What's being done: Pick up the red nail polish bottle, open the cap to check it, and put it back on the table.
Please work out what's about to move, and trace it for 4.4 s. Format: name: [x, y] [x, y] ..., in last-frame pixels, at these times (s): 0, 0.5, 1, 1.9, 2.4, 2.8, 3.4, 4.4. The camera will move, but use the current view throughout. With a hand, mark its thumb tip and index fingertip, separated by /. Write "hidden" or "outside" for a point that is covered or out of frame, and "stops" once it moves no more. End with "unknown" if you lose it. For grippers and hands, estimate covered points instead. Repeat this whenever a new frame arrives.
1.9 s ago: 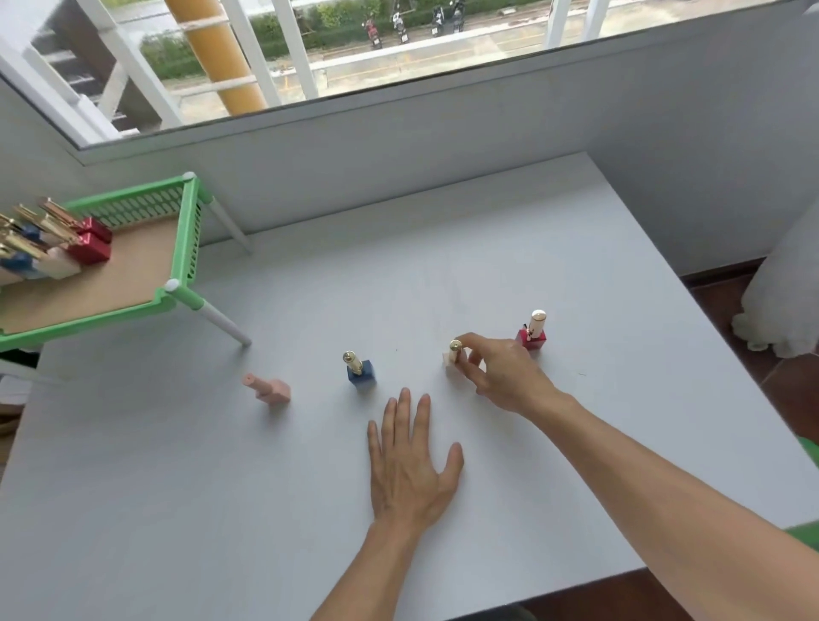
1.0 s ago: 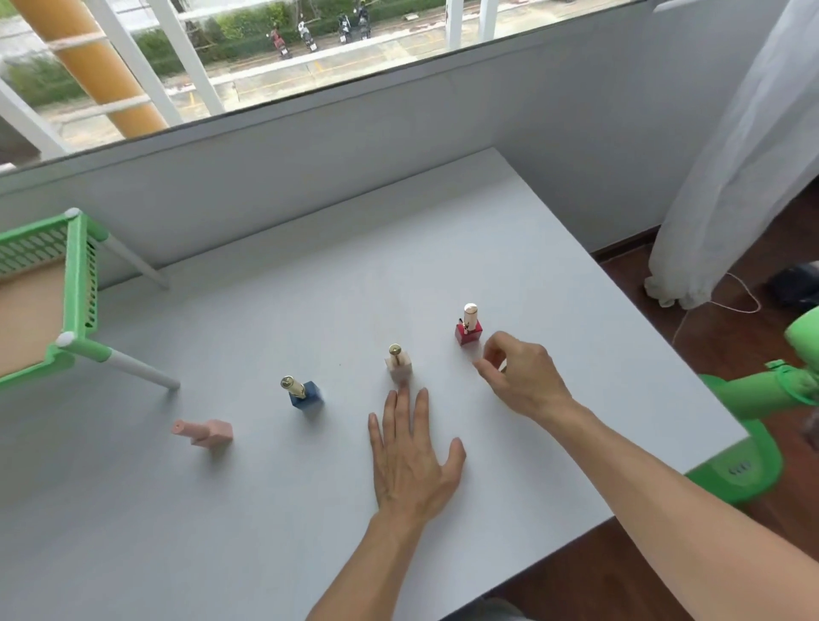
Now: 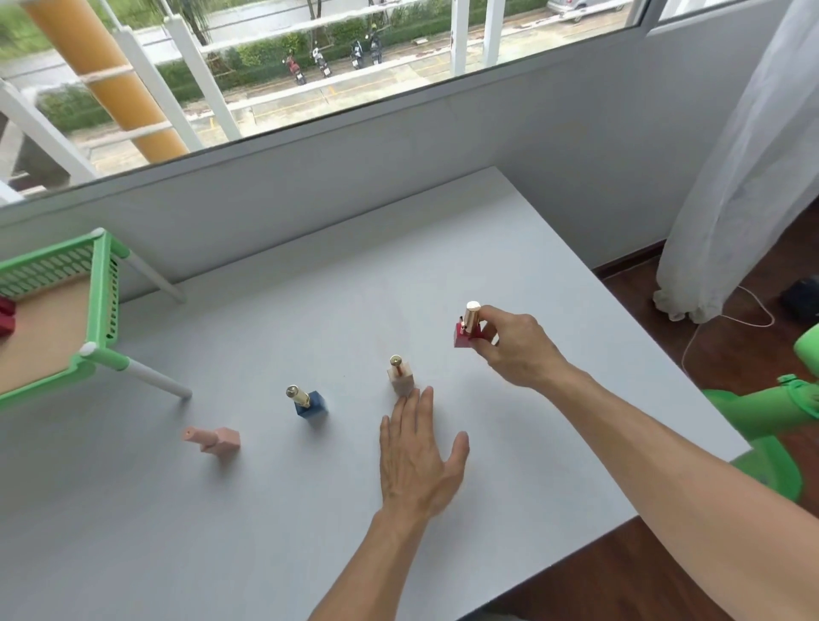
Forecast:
red nail polish bottle: [466, 330] [390, 296] [172, 348] [47, 381] [57, 370] [86, 349] [105, 339] [135, 346]
left hand: [461, 430]/[426, 383] [386, 384]/[358, 330] [179, 370]/[191, 328] [100, 387]/[101, 344] [89, 386]/[106, 335] [101, 370]/[106, 326] [110, 361]/[110, 324] [114, 377]/[128, 328]
right hand: [476, 338]/[465, 325] [404, 299]/[394, 286] [215, 338]/[204, 332] [25, 176]/[78, 184] [34, 181]/[122, 219] [80, 131]/[183, 205] [129, 160]/[152, 189] [143, 175]/[183, 205]

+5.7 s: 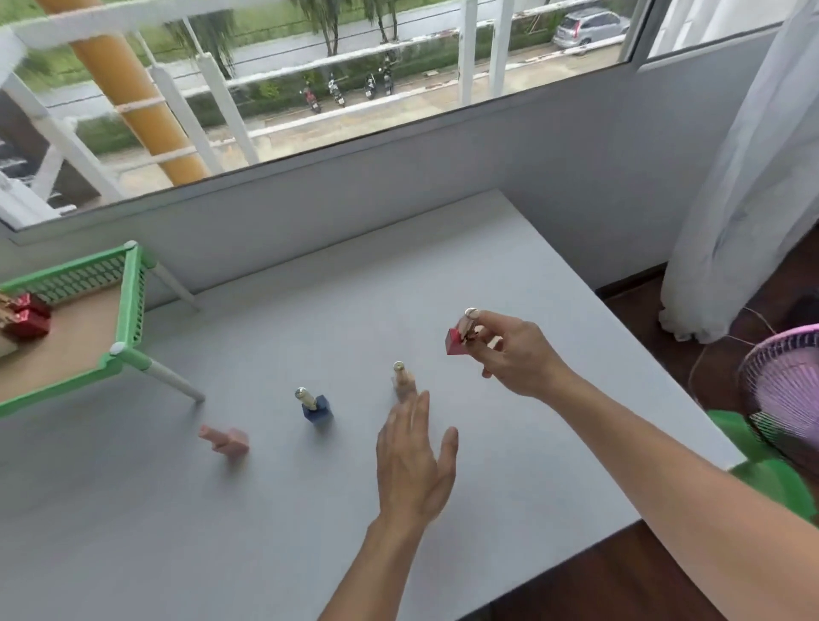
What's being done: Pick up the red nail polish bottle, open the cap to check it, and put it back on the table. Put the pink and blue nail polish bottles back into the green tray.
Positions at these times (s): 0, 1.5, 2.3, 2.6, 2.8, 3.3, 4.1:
red nail polish bottle: [459, 337] [475, 359] stops
pink nail polish bottle: [228, 442] [228, 442] [228, 442] [228, 442] [225, 436] [226, 434] [153, 385]
blue nail polish bottle: [315, 407] [315, 407] [315, 407] [313, 403] [315, 402] [315, 399] [252, 339]
left hand: [450, 425]/[424, 384] [430, 468]/[405, 428] [244, 503]/[221, 479] [238, 458]/[205, 429] [235, 447]/[226, 421] [230, 434]/[229, 435] [165, 374]/[175, 390]
right hand: [468, 340]/[457, 325] [471, 402]/[475, 385] [306, 426]/[313, 399] [305, 411]/[312, 391] [309, 411]/[308, 395] [312, 406]/[312, 404] [257, 350]/[246, 348]

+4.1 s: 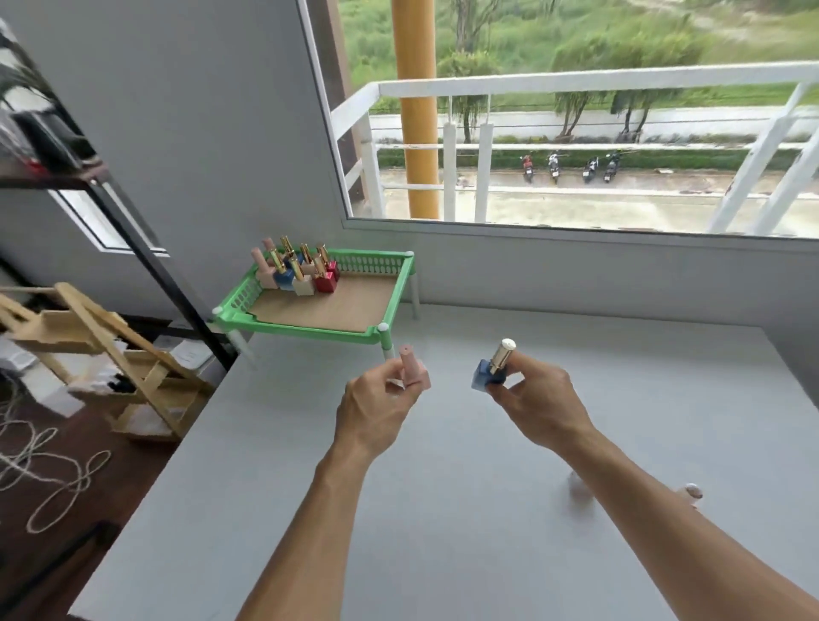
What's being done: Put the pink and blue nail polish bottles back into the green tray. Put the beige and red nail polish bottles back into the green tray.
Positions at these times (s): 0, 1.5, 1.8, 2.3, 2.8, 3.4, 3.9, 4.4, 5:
pink nail polish bottle: [413, 371] [259, 284] [262, 285] [259, 281] stops
blue nail polish bottle: [490, 371] [288, 298] [285, 297] [278, 288] [281, 285] [280, 278] stops
left hand: [423, 367]/[422, 382] [258, 289]/[255, 275] [258, 291]/[256, 275] [256, 287]/[243, 275] [257, 284]/[241, 274] [246, 286]/[238, 270] [333, 297]/[330, 274] [520, 382]/[523, 346] [600, 491]/[597, 470]
right hand: [490, 382]/[489, 377] [277, 302]/[277, 289] [275, 294]/[280, 283] [274, 286]/[276, 285] [271, 292]/[270, 290] [272, 292]/[275, 292] [370, 319]/[378, 306] [596, 396]/[607, 378] [690, 507]/[712, 479]

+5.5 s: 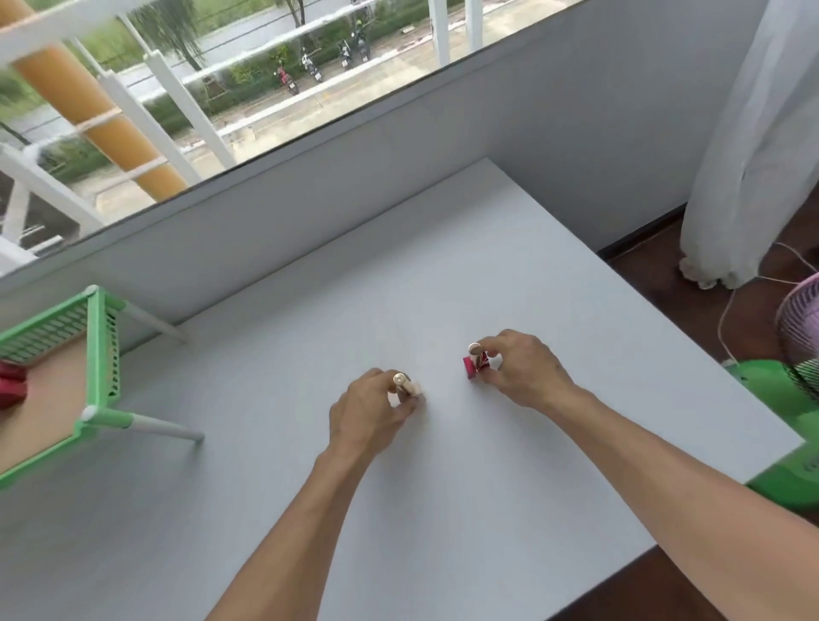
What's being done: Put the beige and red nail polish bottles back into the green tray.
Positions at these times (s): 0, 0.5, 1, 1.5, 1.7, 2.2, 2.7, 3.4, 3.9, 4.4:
beige nail polish bottle: [407, 388] [281, 367] outside outside outside outside outside outside outside outside
red nail polish bottle: [476, 362] [351, 326] outside outside outside outside outside outside outside outside
left hand: [419, 390]/[410, 394] [300, 372]/[287, 371] outside outside outside outside outside outside outside outside
right hand: [474, 366]/[467, 353] [353, 334]/[340, 329] outside outside outside outside outside/[3, 387] outside/[1, 385] outside outside

